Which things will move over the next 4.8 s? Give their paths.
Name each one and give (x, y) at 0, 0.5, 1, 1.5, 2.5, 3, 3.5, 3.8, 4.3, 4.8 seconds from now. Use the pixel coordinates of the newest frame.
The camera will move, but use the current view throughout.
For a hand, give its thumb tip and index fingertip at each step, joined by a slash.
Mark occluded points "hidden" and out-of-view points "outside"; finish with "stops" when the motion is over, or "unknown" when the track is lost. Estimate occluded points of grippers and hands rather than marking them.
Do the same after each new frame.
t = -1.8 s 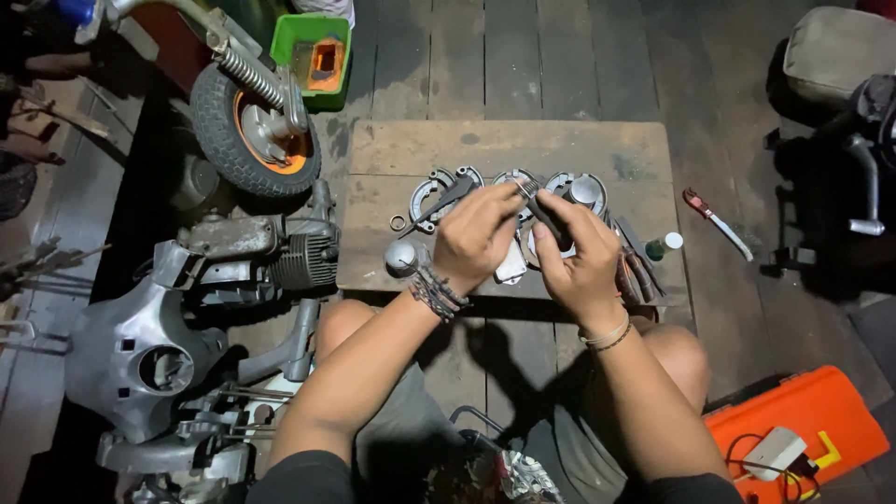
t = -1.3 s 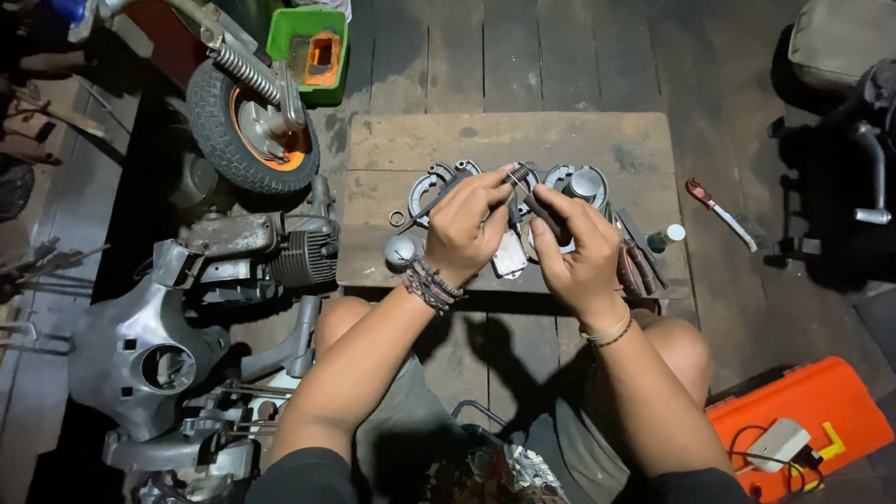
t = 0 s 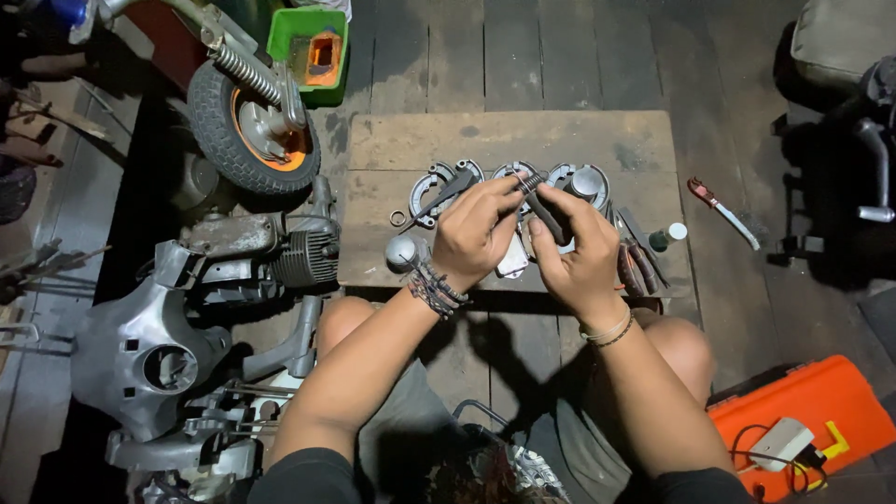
right hand: (535, 217)/(541, 188) (536, 218)/(549, 191) (541, 212)/(543, 184) (549, 209)/(556, 176) (539, 213)/(543, 186) (530, 215)/(530, 191) (532, 217)/(530, 195) (533, 217)/(530, 196) (533, 224)/(529, 201) (551, 215)/(559, 198)

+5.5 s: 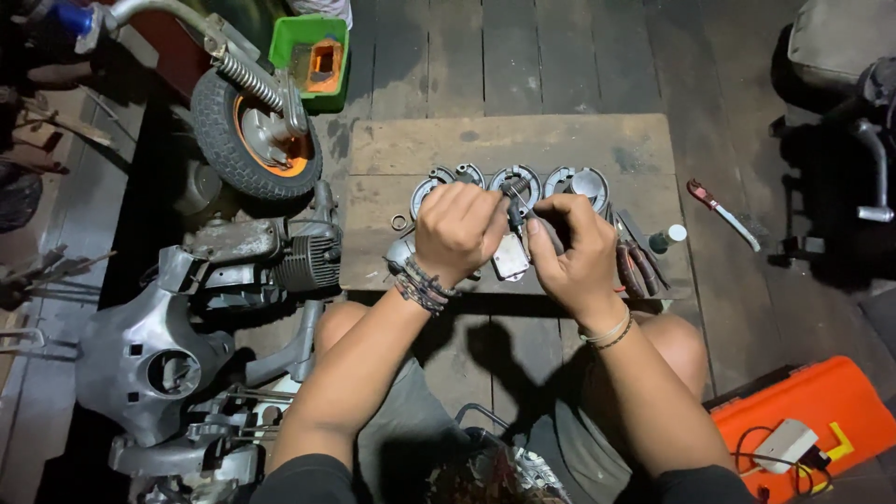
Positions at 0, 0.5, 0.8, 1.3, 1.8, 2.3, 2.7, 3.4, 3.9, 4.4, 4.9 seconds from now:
left hand: (505, 197)/(497, 198) (514, 203)/(510, 203) (515, 201)/(512, 203) (522, 205)/(513, 212) (515, 207)/(508, 219) (509, 205)/(504, 219) (517, 199)/(513, 199) (510, 197)/(507, 193) (509, 199)/(506, 194) (518, 210)/(518, 202) (505, 201)/(506, 197)

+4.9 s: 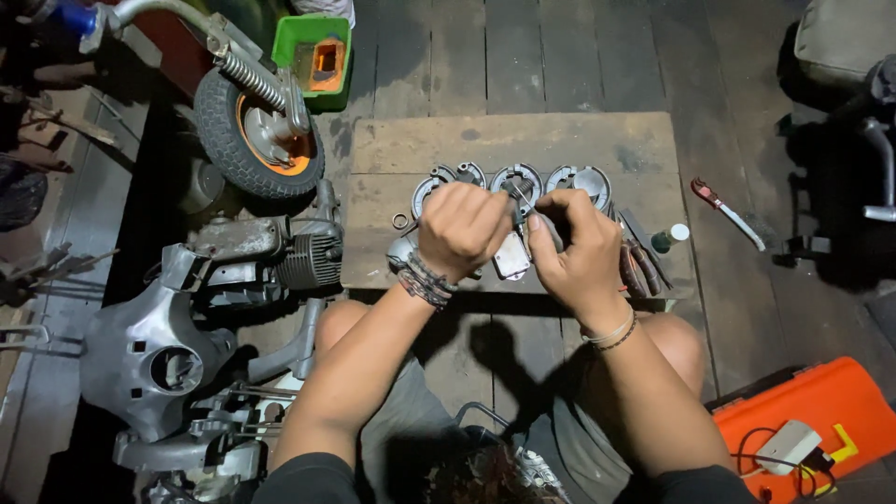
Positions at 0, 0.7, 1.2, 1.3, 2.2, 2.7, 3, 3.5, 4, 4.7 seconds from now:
left hand: (504, 201)/(504, 197) (512, 212)/(509, 208) (504, 202)/(504, 202) (515, 212)/(509, 207) (516, 208)/(509, 211) (505, 196)/(497, 206) (498, 194)/(492, 204) (507, 198)/(500, 211) (511, 202)/(513, 200) (514, 203)/(522, 193)

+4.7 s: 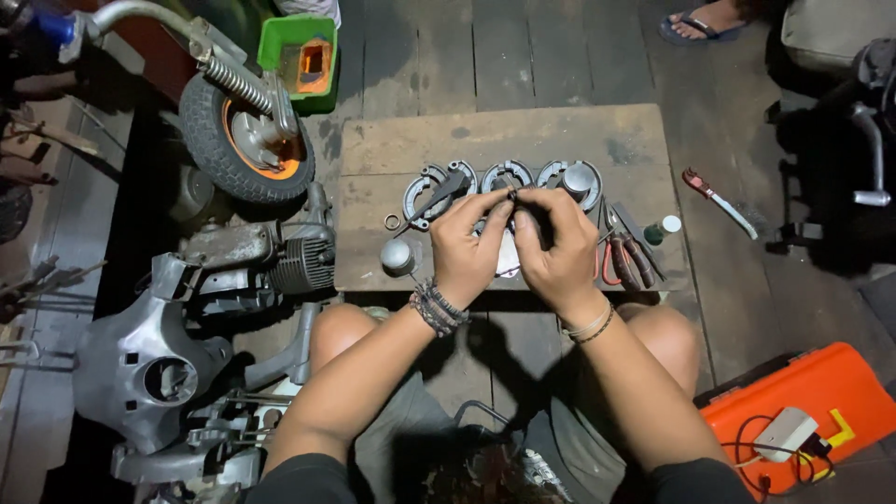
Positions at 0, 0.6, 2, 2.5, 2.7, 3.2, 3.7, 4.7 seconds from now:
left hand: (504, 201)/(512, 190) (499, 201)/(503, 195) (477, 191)/(475, 190) (486, 193)/(483, 192) (490, 195)/(485, 192) stops

